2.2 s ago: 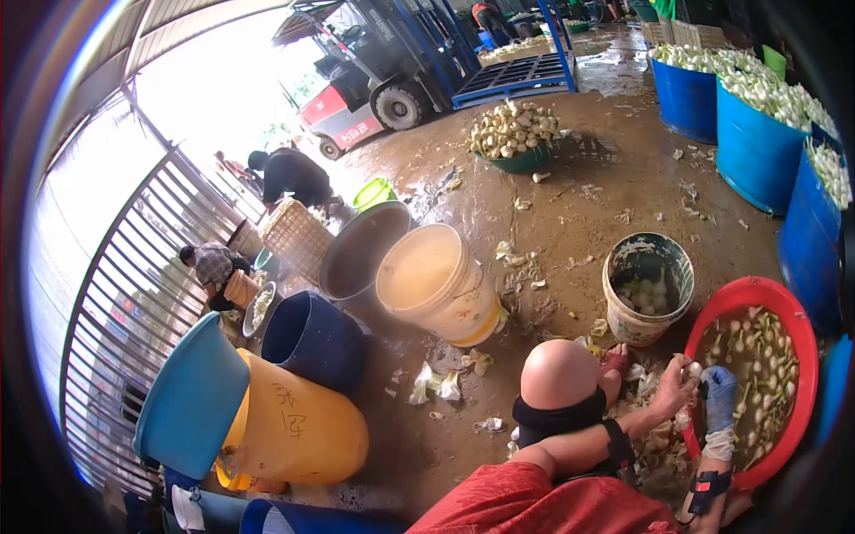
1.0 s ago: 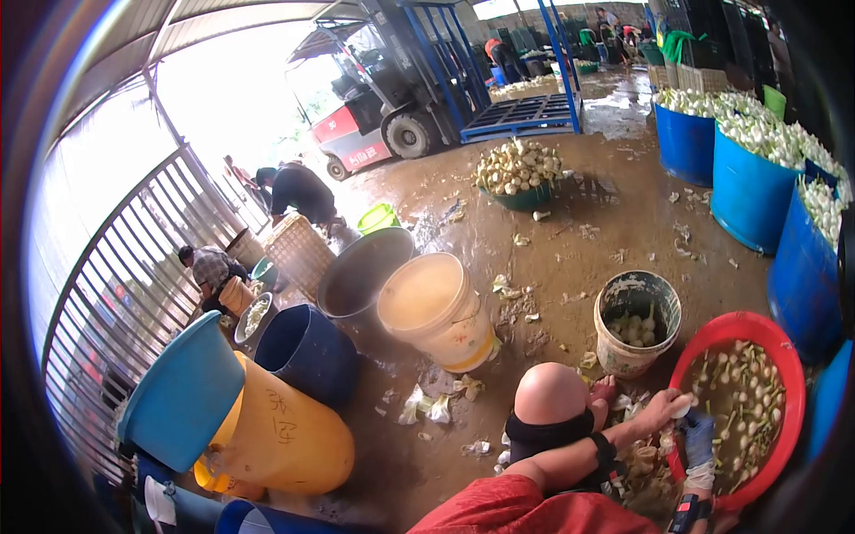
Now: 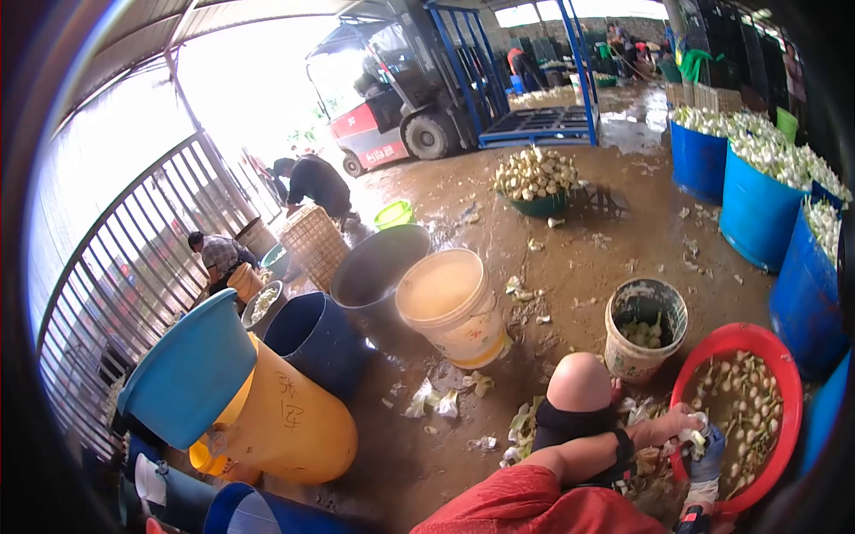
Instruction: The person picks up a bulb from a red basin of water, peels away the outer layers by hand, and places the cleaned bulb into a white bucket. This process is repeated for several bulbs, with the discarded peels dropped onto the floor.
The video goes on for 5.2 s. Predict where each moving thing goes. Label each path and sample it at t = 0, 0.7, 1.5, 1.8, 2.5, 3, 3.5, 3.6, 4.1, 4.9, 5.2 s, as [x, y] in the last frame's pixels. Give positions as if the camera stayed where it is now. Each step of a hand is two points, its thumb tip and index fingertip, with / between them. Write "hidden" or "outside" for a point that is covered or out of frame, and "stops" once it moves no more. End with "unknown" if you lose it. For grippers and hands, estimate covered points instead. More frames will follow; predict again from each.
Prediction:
white bulb with green stem: [696, 423] [688, 402] hidden hidden hidden hidden hidden hidden hidden hidden hidden
white bulb with green stem: hidden hidden hidden [698, 409] [702, 401] [698, 406] [697, 406] [695, 409] [699, 410] [689, 423] [686, 423]
small paring knife: hidden hidden hidden hidden [709, 413] [705, 416] [705, 416] [703, 419] [702, 423] [700, 430] [692, 431]
left hand: [702, 420]/[697, 426] [691, 386]/[699, 392] [693, 386]/[694, 389] [694, 407]/[693, 395] [703, 409]/[707, 397] [696, 416]/[699, 406] [695, 417]/[697, 407] [692, 419]/[695, 407] [699, 408]/[702, 407] [703, 401]/[699, 418] [699, 397]/[689, 422]
right hand: [699, 427]/[695, 424] [709, 446]/[707, 441] [689, 432]/[693, 431] [711, 400]/[697, 406] [707, 409]/[711, 401] [707, 414]/[708, 414] [703, 415]/[706, 415] [703, 416]/[706, 417] [692, 437]/[695, 437] [693, 432]/[695, 426] [692, 429]/[692, 430]

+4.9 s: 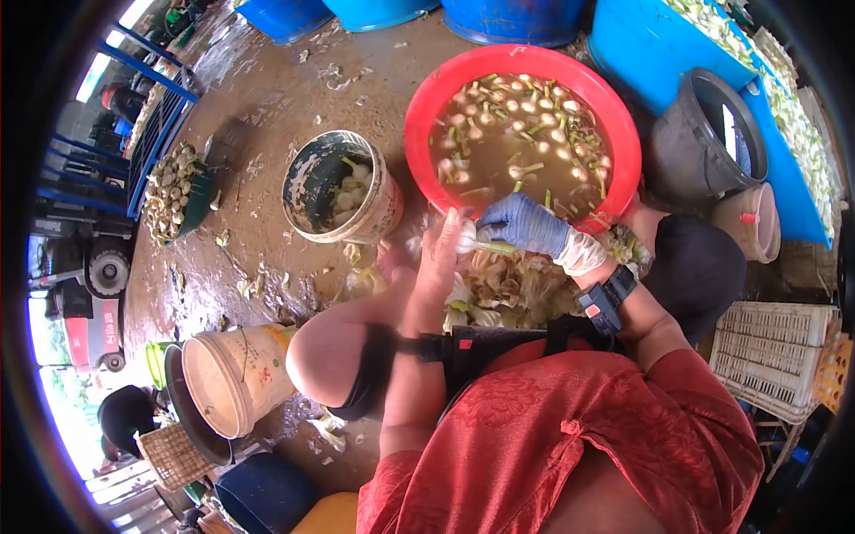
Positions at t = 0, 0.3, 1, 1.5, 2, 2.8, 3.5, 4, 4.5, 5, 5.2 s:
white bulb with green stem: [466, 238] [464, 237] [469, 234] [463, 230] [486, 247] [480, 230] [496, 256] [471, 256] [464, 177] [463, 198] [469, 207]
small paring knife: [489, 227] [483, 233] hidden hidden hidden hidden hidden hidden hidden hidden [509, 195]
left hand: [451, 210]/[473, 215] [443, 206]/[467, 232] [451, 211]/[471, 215] [448, 208]/[467, 223] [499, 256]/[489, 256] [488, 236]/[471, 228] [506, 362]/[496, 365] [440, 218]/[445, 218] [476, 232]/[480, 218] [462, 208]/[453, 176] [464, 211]/[466, 191]
right hand: [483, 238]/[478, 229] [479, 233]/[482, 230] [480, 226]/[491, 226] [475, 224]/[483, 224] [489, 264]/[485, 259] [496, 229]/[492, 230] [506, 192]/[508, 191] [478, 251]/[478, 262] [485, 188]/[473, 184] [491, 206]/[486, 187] [496, 207]/[494, 198]

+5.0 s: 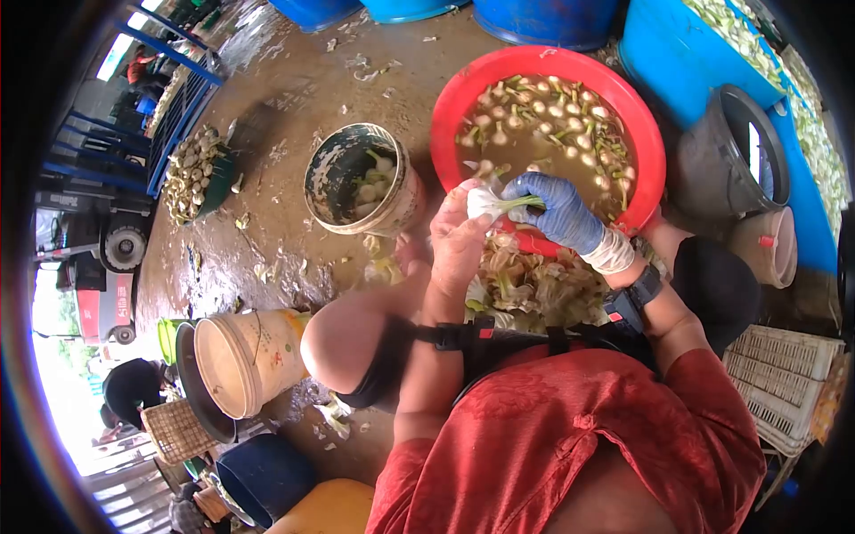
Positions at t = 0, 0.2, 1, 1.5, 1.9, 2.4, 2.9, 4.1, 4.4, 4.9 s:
white bulb with green stem: hidden hidden [510, 179] [475, 190] [477, 200] [482, 208] [487, 221] [498, 232] [498, 227] [494, 243]
small paring knife: hidden [531, 204] [511, 196] [501, 192] [498, 199] [509, 191] [511, 209] [517, 222] [518, 225] hidden
left hand: [483, 214]/[476, 182] [485, 216]/[488, 196] [459, 194]/[468, 195] [472, 193]/[466, 177] [488, 209]/[474, 192] [488, 215]/[473, 199] [495, 230]/[485, 210] [505, 237]/[499, 209] [494, 222]/[500, 217] [482, 226]/[496, 207]
right hand: [512, 214]/[508, 195] [517, 214]/[515, 205] [517, 191]/[517, 189] [491, 196]/[489, 178] [491, 200]/[498, 198] [502, 192]/[502, 188] [508, 209]/[510, 205] [505, 237]/[504, 236] [508, 230]/[505, 228] [528, 222]/[529, 199]

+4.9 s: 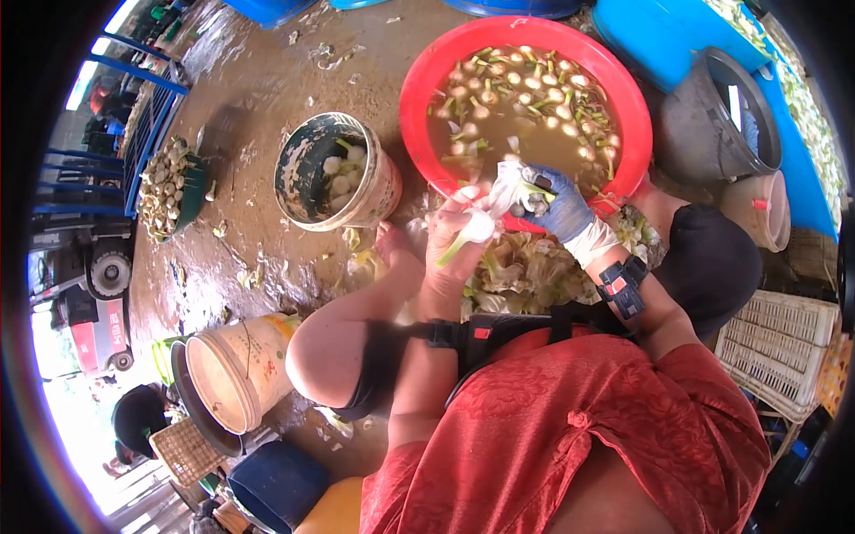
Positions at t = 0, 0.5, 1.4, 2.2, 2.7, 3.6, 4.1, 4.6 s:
white bulb with green stem: [478, 227] [362, 169] hidden hidden hidden hidden hidden hidden
white bulb with green stem: hidden hidden hidden [447, 156] [438, 159] [443, 195] [458, 200] [469, 200]
small paring knife: hidden hidden hidden hidden hidden [466, 186] [493, 190] [495, 197]
left hand: [463, 210]/[477, 188] [364, 192]/[389, 180] [416, 182]/[415, 180] [420, 184]/[421, 182] [416, 187]/[409, 184] [456, 206]/[443, 185] [462, 203]/[456, 187] [480, 211]/[463, 191]
right hand: [513, 201]/[513, 175] [494, 243]/[492, 234] [471, 227]/[472, 221] [451, 164]/[452, 156] [449, 176]/[444, 155] [466, 189]/[472, 186] [489, 194]/[486, 191] [491, 196]/[490, 191]

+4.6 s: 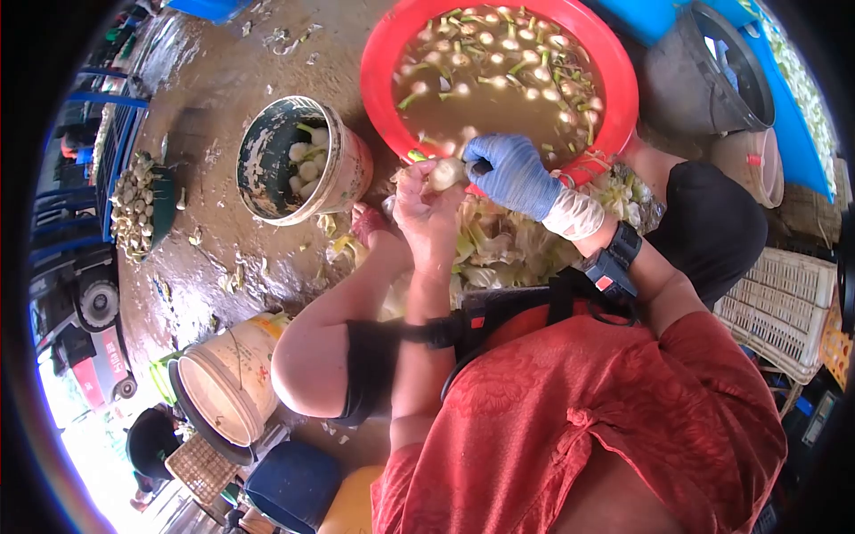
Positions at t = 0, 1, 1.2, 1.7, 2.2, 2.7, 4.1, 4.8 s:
white bulb with green stem: [445, 174] [423, 184] [430, 183] [456, 189] [454, 189] [303, 176] hidden hidden
white bulb with green stem: hidden hidden hidden hidden hidden hidden [416, 159] [423, 178]
small paring knife: [474, 167] hidden hidden [479, 180] hidden hidden [449, 156] [464, 153]
left hand: [459, 185]/[437, 164] [407, 177]/[419, 159] [412, 176]/[424, 160] [468, 192]/[457, 167] [458, 186]/[459, 173] [305, 199]/[339, 166] [426, 169]/[407, 151] [417, 181]/[410, 161]
right hand: [470, 166]/[468, 160] [487, 152]/[472, 158] [481, 165]/[470, 164] [473, 195]/[468, 187] [482, 210]/[464, 183] [481, 203]/[472, 195] [441, 158]/[437, 149] [471, 146]/[476, 147]

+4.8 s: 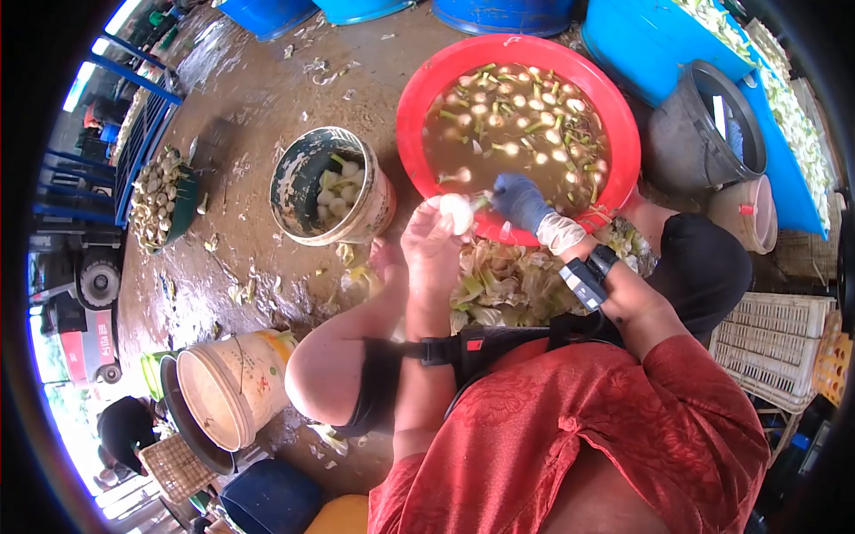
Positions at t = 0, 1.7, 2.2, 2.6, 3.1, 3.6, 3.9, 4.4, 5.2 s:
white bulb with green stem: [454, 214] [459, 239] hidden hidden hidden hidden hidden hidden hidden
white bulb with green stem: [462, 175] [462, 175] [457, 180] [454, 184] [435, 197] [446, 216] [446, 215] [454, 216] [464, 220]
small paring knife: [485, 199] hidden hidden hidden [466, 204] [468, 208] [470, 208] [478, 196] [485, 202]
left hand: [449, 216]/[444, 199] [462, 247]/[461, 231] [394, 202]/[405, 201] [429, 204]/[422, 199] [452, 207]/[433, 189] [463, 222]/[444, 206] [468, 219]/[445, 208] [472, 222]/[448, 211] [476, 227]/[461, 209]
right hand: [492, 193]/[495, 194] [508, 205]/[501, 210] [452, 180]/[456, 157] [452, 176]/[453, 190] [455, 187]/[458, 214] [464, 208]/[466, 206] [463, 211]/[461, 204] [475, 194]/[477, 194] [489, 195]/[492, 193]

